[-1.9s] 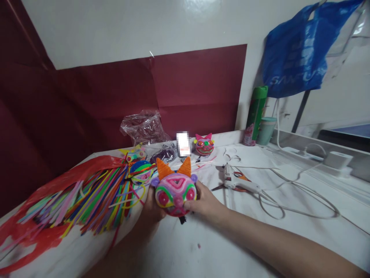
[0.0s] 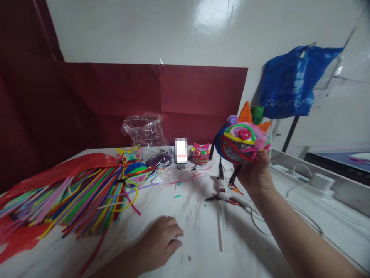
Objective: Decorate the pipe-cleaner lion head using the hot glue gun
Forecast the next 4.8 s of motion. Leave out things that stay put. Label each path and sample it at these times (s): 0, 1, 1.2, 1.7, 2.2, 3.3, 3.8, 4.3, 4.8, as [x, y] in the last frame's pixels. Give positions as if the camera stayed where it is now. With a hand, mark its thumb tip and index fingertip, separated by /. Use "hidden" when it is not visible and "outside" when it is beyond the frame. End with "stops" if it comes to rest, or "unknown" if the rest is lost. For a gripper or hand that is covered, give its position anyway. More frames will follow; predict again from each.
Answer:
pink pipe-cleaner lion head with orange ears: [242, 141] [204, 159] [192, 170] [172, 197] [175, 191] hidden [203, 169] [191, 187] [177, 194]
left hand: [177, 244]/[182, 242] [174, 171]/[175, 157] [176, 185]/[186, 168] [166, 204]/[167, 184] [174, 211]/[172, 206] [182, 238]/[184, 241] [182, 222]/[180, 222] [173, 212]/[173, 210] [173, 216]/[174, 201]
right hand: [257, 143]/[247, 133] [217, 158]/[207, 157] [200, 172]/[195, 168] [180, 202]/[177, 187] [186, 196]/[180, 185] unknown

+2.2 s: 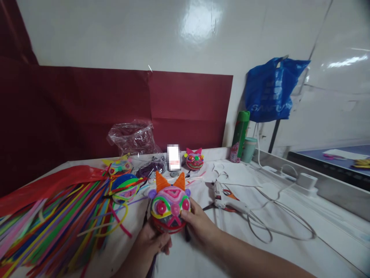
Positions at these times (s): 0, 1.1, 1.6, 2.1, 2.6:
pink pipe-cleaner lion head with orange ears: [170, 206] hidden [198, 178] [187, 200] [172, 210]
left hand: [170, 231]/[167, 223] [181, 261]/[182, 265] [179, 243]/[177, 242] [169, 231]/[169, 228] [168, 239]/[169, 218]

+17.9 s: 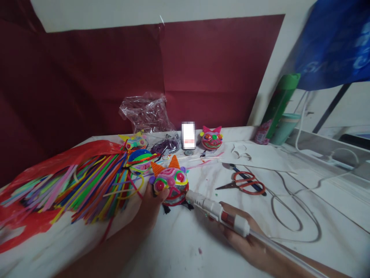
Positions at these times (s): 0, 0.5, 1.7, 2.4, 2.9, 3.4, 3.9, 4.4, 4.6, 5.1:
right hand: [221, 222]/[220, 229] [223, 223]/[225, 233] [223, 223]/[229, 235] [223, 226]/[227, 236] [226, 227]/[230, 239] [224, 225]/[225, 235] [223, 225]/[228, 235] [223, 224]/[227, 233] [222, 225]/[225, 232] [223, 225]/[231, 234]

